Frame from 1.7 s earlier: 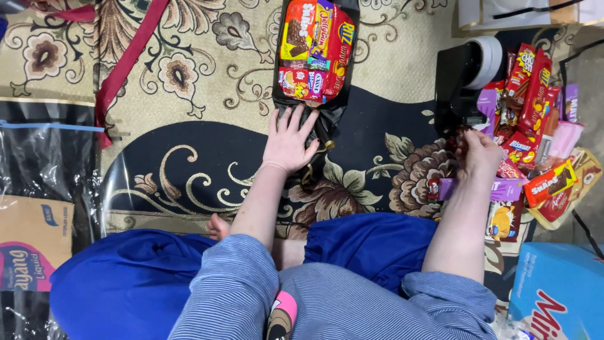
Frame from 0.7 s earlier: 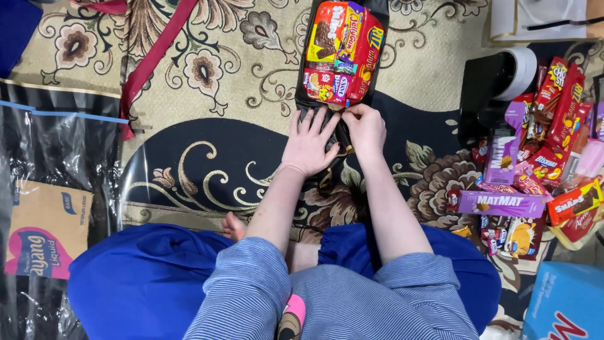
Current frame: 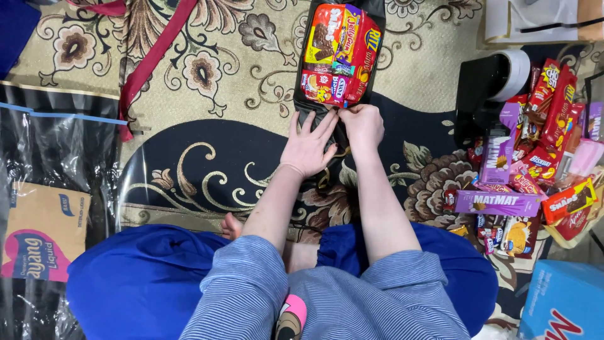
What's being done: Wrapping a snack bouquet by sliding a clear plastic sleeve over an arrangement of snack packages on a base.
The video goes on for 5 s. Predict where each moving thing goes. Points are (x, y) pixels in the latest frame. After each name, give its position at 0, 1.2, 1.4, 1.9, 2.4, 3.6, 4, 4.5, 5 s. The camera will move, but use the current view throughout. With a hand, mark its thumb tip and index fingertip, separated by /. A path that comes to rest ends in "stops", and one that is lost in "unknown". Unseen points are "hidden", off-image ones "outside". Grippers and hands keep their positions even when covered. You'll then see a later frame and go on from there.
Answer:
left hand: (335, 146)/(337, 115) (337, 147)/(338, 116) (338, 147)/(337, 117) (337, 145)/(335, 115) (336, 147)/(335, 117) (326, 137)/(327, 115) (327, 138)/(324, 109) stops
right hand: (343, 112)/(345, 115) (355, 125)/(343, 117) (427, 118)/(425, 103) (511, 119)/(510, 128) (491, 150)/(491, 149) (335, 113)/(327, 105) (332, 114)/(329, 107) stops

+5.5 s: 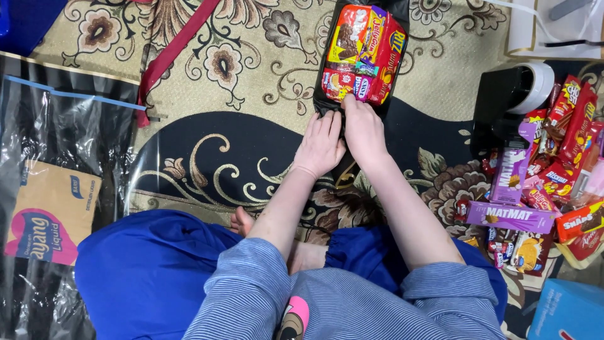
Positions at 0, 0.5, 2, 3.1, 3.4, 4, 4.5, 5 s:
snack bouquet in black wrapping: (363, 57) (363, 57) (373, 82) (369, 112) (374, 112) (380, 112) (385, 113) (384, 109)
left hand: (341, 140)/(338, 110) (344, 140)/(338, 109) (320, 174)/(344, 141) (323, 172)/(344, 158) (317, 164)/(331, 158) (336, 153)/(330, 152) (347, 155)/(336, 158) (342, 149)/(342, 141)
right hand: (350, 115)/(345, 108) (356, 122)/(353, 119) (367, 160)/(363, 150) (364, 181)/(366, 171) (372, 176)/(368, 170) (376, 179)/(377, 168) (380, 177)/(384, 177) (377, 178)/(377, 174)

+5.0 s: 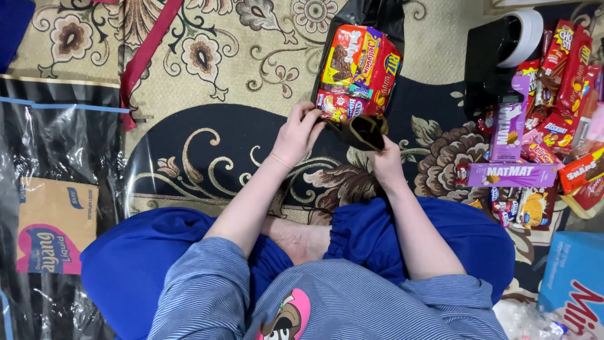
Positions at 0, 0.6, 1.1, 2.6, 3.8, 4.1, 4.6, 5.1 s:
left hand: (322, 122)/(321, 113) (326, 121)/(326, 117) (330, 130)/(332, 120) (334, 132)/(336, 125) (330, 138)/(346, 128) (333, 139)/(344, 122) (340, 139)/(352, 137) (341, 140)/(337, 128)
right hand: (364, 148)/(363, 144) (370, 143)/(367, 142) (371, 137)/(377, 131) (362, 148)/(350, 139) (349, 147)/(354, 128) (346, 148)/(355, 127) (342, 148)/(354, 125) (346, 144)/(350, 131)

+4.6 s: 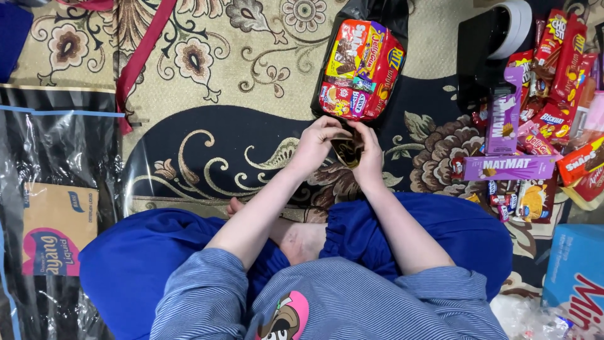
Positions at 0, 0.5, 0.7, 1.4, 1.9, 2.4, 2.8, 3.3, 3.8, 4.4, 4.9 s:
snack bouquet in black wrapping: (362, 70) (363, 72) (361, 73) (358, 67) (356, 71) (367, 76) (364, 75) (363, 79) (360, 79) (361, 85) (359, 86)
left hand: (337, 137)/(349, 135) (338, 139)/(334, 126) (340, 140)/(331, 134) (333, 132)/(332, 130) (336, 135)/(332, 131) (338, 131)/(332, 125) (328, 129)/(327, 125) (330, 129)/(322, 137) (323, 138)/(316, 127) (325, 137)/(328, 133) (321, 131)/(317, 138)
right hand: (339, 147)/(350, 123) (344, 142)/(347, 130) (343, 142)/(348, 133) (349, 148)/(344, 131) (348, 150)/(338, 135) (342, 156)/(332, 138) (343, 147)/(337, 139) (333, 139)/(335, 139) (336, 136)/(335, 142) (333, 136)/(332, 146) (333, 140)/(338, 148)

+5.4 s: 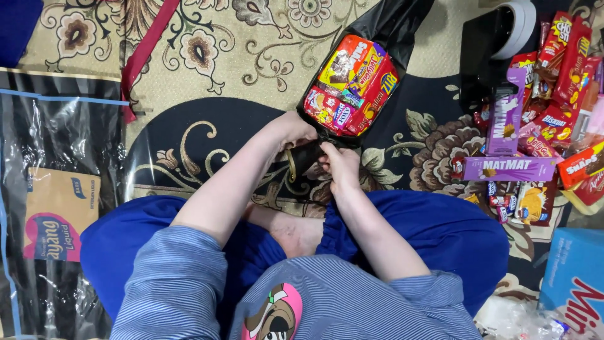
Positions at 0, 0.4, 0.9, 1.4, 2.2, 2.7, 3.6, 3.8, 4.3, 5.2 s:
snack bouquet in black wrapping: (352, 84) (351, 85) (345, 77) (342, 72) (339, 71) (341, 74) (339, 74) (337, 72) (337, 72) (341, 75)
left hand: (314, 138)/(309, 138) (320, 149)/(316, 147) (305, 129)/(305, 128) (290, 114)/(293, 111) (289, 119)/(289, 110) (291, 116)/(293, 112) (294, 120)/(288, 116) (296, 122)/(289, 110) (295, 120)/(289, 105) (294, 124)/(292, 122)
right hand: (322, 143)/(328, 151) (325, 143)/(329, 148) (316, 139)/(314, 134) (473, 92)/(470, 80) (511, 103)/(507, 103) (481, 123)/(486, 128) (304, 120)/(303, 121) (303, 120)/(301, 121) (302, 122)/(300, 120) (308, 133)/(310, 134)

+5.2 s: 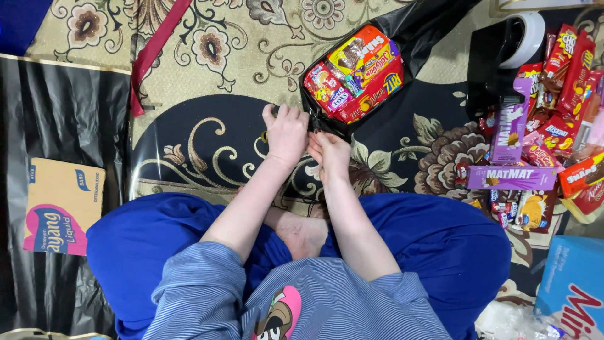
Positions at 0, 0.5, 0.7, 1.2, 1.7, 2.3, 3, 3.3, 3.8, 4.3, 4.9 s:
snack bouquet in black wrapping: (355, 74) (351, 74) (350, 74) (351, 76) (354, 80) (354, 80) (308, 84) (312, 75) (326, 47) stops
left hand: (305, 122)/(304, 120) (307, 125)/(306, 122) (315, 128)/(307, 124) (311, 123)/(306, 121) (316, 135)/(315, 134) (316, 136)/(315, 122) (280, 123)/(274, 129) (285, 125)/(287, 118) (280, 108)/(275, 107) (293, 116)/(283, 113) (294, 119)/(301, 109)
right hand: (318, 131)/(319, 132) (317, 129)/(315, 137) (318, 130)/(316, 141) (330, 144)/(325, 136) (323, 135)/(320, 140) (324, 133)/(322, 140) (388, 68)/(387, 51) (371, 124)/(375, 113) (350, 120)/(354, 121) (337, 122)/(327, 115) (345, 130)/(337, 110)

